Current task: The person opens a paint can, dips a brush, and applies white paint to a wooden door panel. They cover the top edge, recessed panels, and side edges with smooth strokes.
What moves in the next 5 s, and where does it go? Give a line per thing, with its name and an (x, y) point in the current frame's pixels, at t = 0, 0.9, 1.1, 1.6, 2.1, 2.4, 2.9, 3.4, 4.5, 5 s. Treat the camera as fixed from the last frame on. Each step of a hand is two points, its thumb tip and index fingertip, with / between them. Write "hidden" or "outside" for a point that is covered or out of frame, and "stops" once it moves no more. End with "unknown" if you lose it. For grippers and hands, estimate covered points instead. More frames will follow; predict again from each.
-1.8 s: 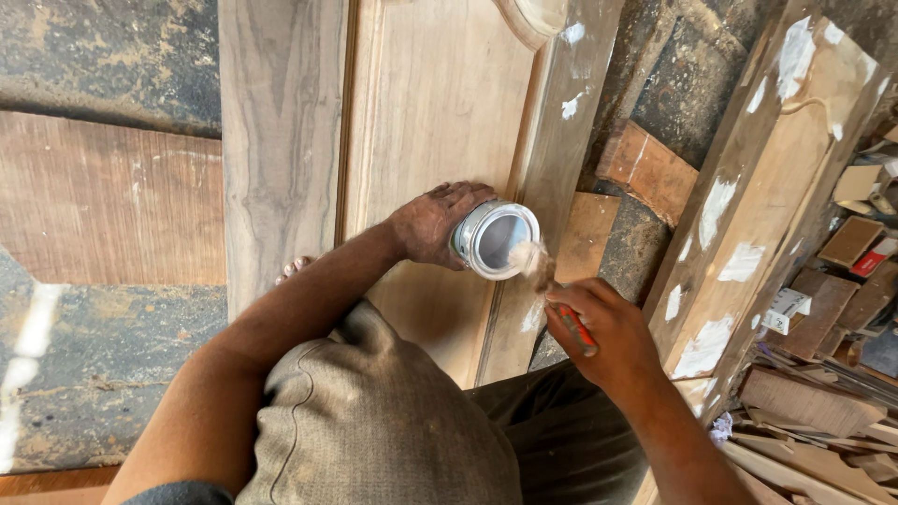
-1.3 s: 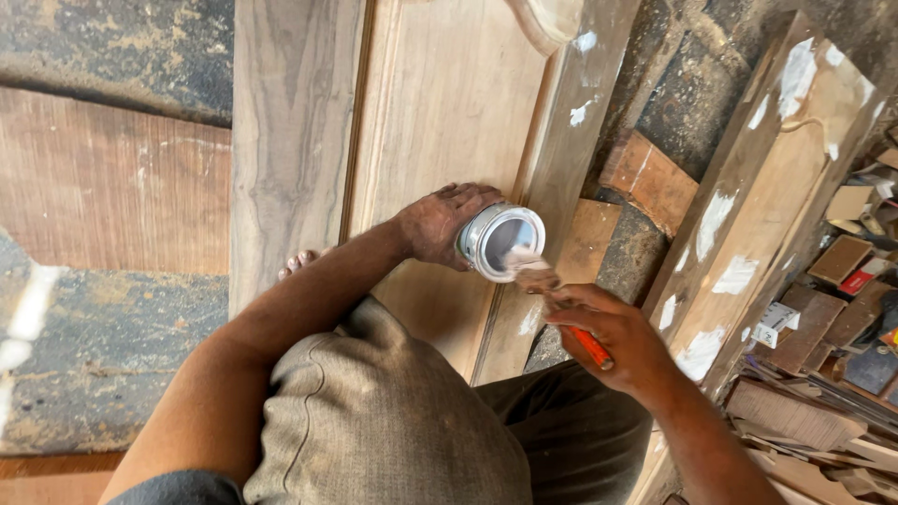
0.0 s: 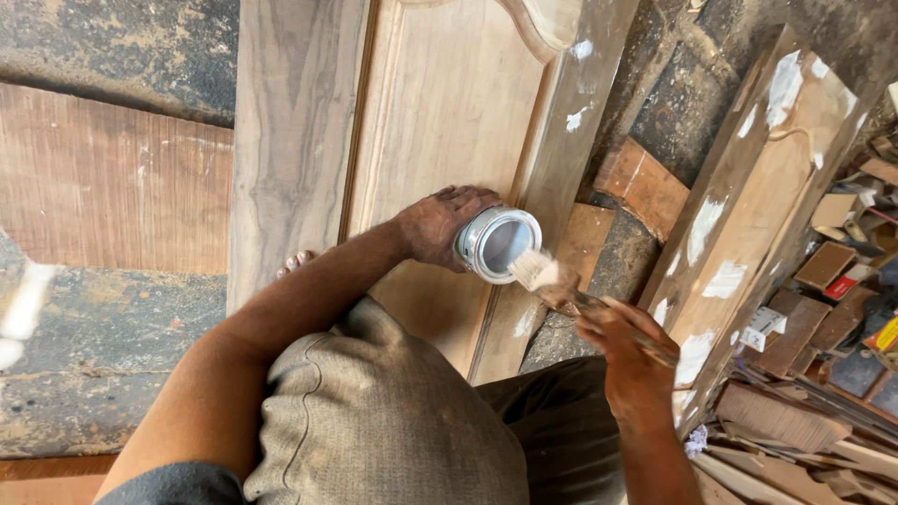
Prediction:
green and white paint can: (498, 243) (494, 242) (495, 242) (495, 240) (496, 241) (494, 245) (554, 256) (655, 286) (639, 289) (664, 298)
paintbrush with orange handle: (586, 306) (563, 300) (562, 298) (572, 300) (571, 284) (615, 313) (560, 304) (672, 338) (671, 333) (666, 308)
left hand: (476, 274)/(499, 196) (468, 276)/(494, 196) (470, 274)/(496, 197) (471, 274)/(496, 197) (472, 276)/(499, 200) (463, 282)/(492, 201) (492, 285)/(525, 207) (575, 291)/(629, 224) (576, 305)/(609, 240) unknown
right hand: (603, 313)/(597, 307) (571, 299)/(570, 299) (557, 312)/(573, 297) (574, 334)/(572, 302) (595, 283)/(588, 290) (629, 320)/(635, 315) (554, 314)/(568, 297) (664, 343)/(677, 332) (668, 332)/(680, 325) unknown

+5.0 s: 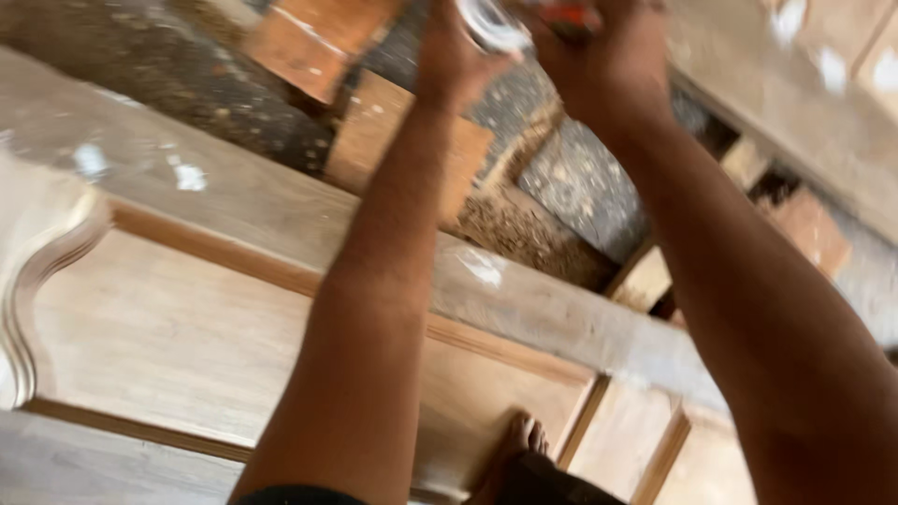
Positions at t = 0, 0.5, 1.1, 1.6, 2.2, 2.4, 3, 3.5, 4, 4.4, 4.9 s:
green and white paint can: (421, 84) (474, 4) (461, 9) (452, 4) stops
paintbrush with orange handle: (482, 35) outside (503, 12) (544, 6) outside (140, 75) (31, 88) (28, 331) outside outside outside

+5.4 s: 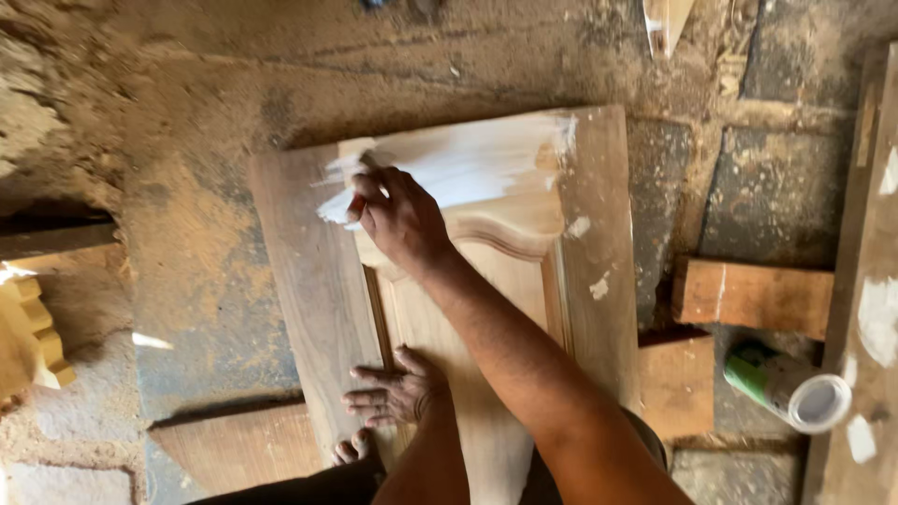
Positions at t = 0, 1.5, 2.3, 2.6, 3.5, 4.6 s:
paintbrush with orange handle: (362, 182) (686, 123) (514, 148) (284, 196) (314, 304) hidden
left hand: (386, 326)/(318, 361) (388, 328)/(326, 363) (380, 319)/(312, 356) stops
right hand: (378, 177)/(384, 163) (697, 96)/(718, 85) (492, 134)/(498, 121) (271, 199)/(266, 187) (311, 302)/(303, 287) unknown

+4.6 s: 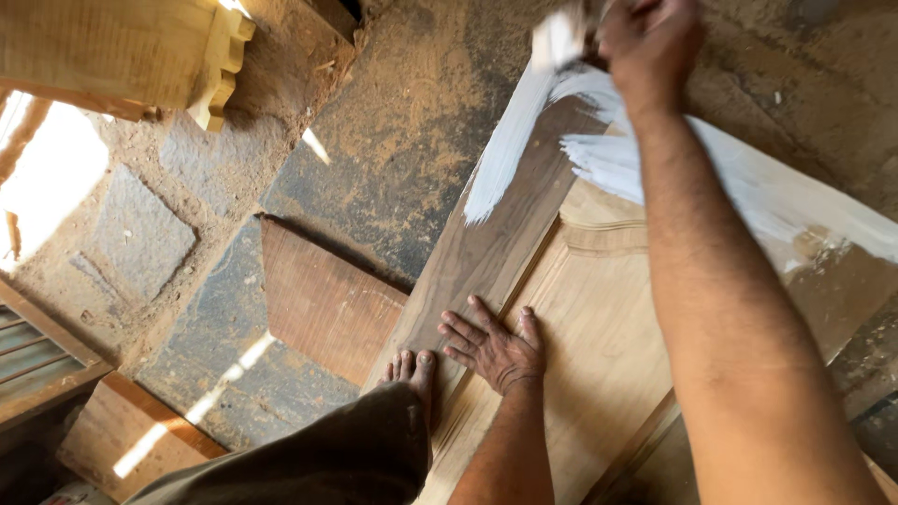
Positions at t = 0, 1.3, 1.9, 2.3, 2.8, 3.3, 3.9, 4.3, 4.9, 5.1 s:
paintbrush with orange handle: hidden (579, 147) (634, 149) (445, 286) (559, 155) (646, 7) (608, 41) (442, 260) (510, 236) (602, 100)
left hand: (529, 279)/(447, 263) (429, 339)/(425, 317) (534, 323)/(473, 283) outside/(369, 448) (464, 407)/(463, 371) (421, 460)/(430, 450) (436, 427)/(446, 405) (438, 421)/(449, 396) (449, 430)/(451, 392) (451, 423)/(455, 376)

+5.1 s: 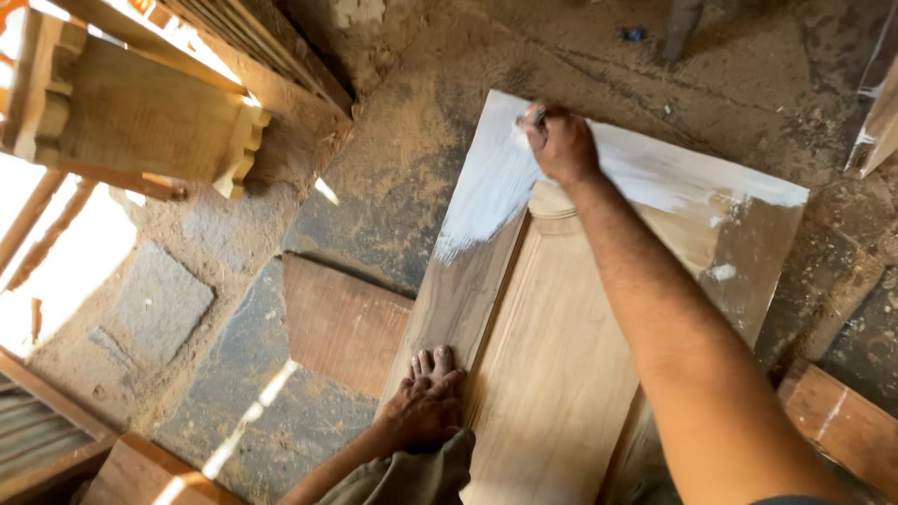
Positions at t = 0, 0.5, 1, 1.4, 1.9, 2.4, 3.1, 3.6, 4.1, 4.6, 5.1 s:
green and white paint can: hidden outside outside outside outside (550, 420) stops
paintbrush with orange handle: (533, 122) (753, 437) outside outside outside (572, 419) (636, 465) (617, 255) (684, 255) (652, 229) (698, 193)
left hand: (465, 428)/(463, 386) (458, 422)/(454, 399) (460, 361)/(447, 339) (370, 257)/(344, 209) outside (481, 368)/(472, 336) (460, 337)/(442, 317) (460, 390)/(450, 331) (456, 387)/(447, 337) (455, 360)/(442, 335) (455, 369)/(443, 340)
right hand: (512, 123)/(520, 119) (745, 456)/(753, 450) outside outside outside (568, 425)/(576, 411) (667, 489)/(668, 463) (638, 251)/(640, 243) (663, 249)/(673, 224) (643, 236)/(649, 219) (696, 177)/(700, 179)

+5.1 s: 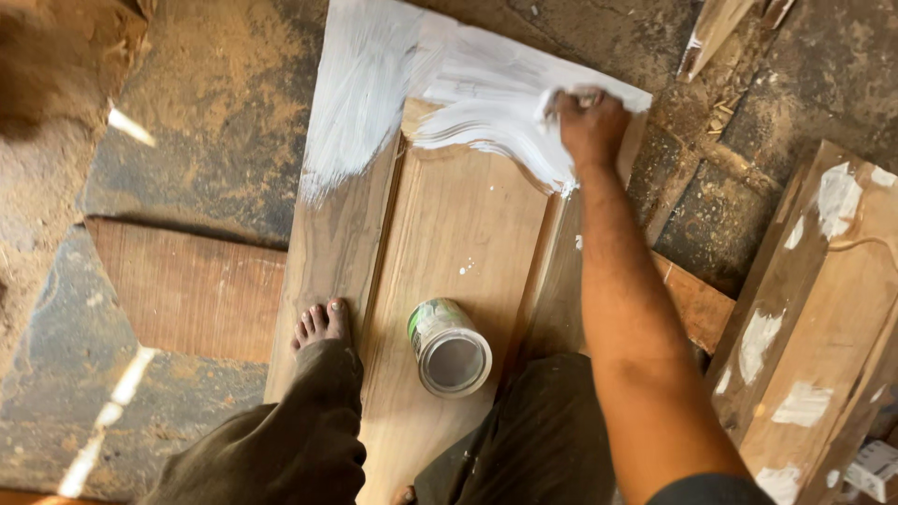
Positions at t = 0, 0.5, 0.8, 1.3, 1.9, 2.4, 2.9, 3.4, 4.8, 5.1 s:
paintbrush with orange handle: (568, 101) (600, 120) (401, 172) (413, 167) (414, 172) (404, 222) (408, 156) (422, 114) (573, 128) (595, 203)
left hand: (350, 314)/(332, 286) (347, 319)/(337, 287) (346, 312)/(325, 293) (353, 340)/(339, 291) (356, 337)/(338, 290) (349, 330)/(341, 287) (349, 328)/(343, 289) (360, 330)/(348, 286) (350, 303)/(327, 282) (350, 311)/(338, 277)
right hand: (566, 84)/(570, 86) (575, 100)/(581, 93) (392, 172)/(391, 146) (419, 161)/(412, 138) (418, 183)/(416, 156) (396, 234)/(388, 210) (396, 185)/(395, 176) (414, 153)/(418, 137) (556, 135)/(563, 124) (575, 206)/(569, 192)

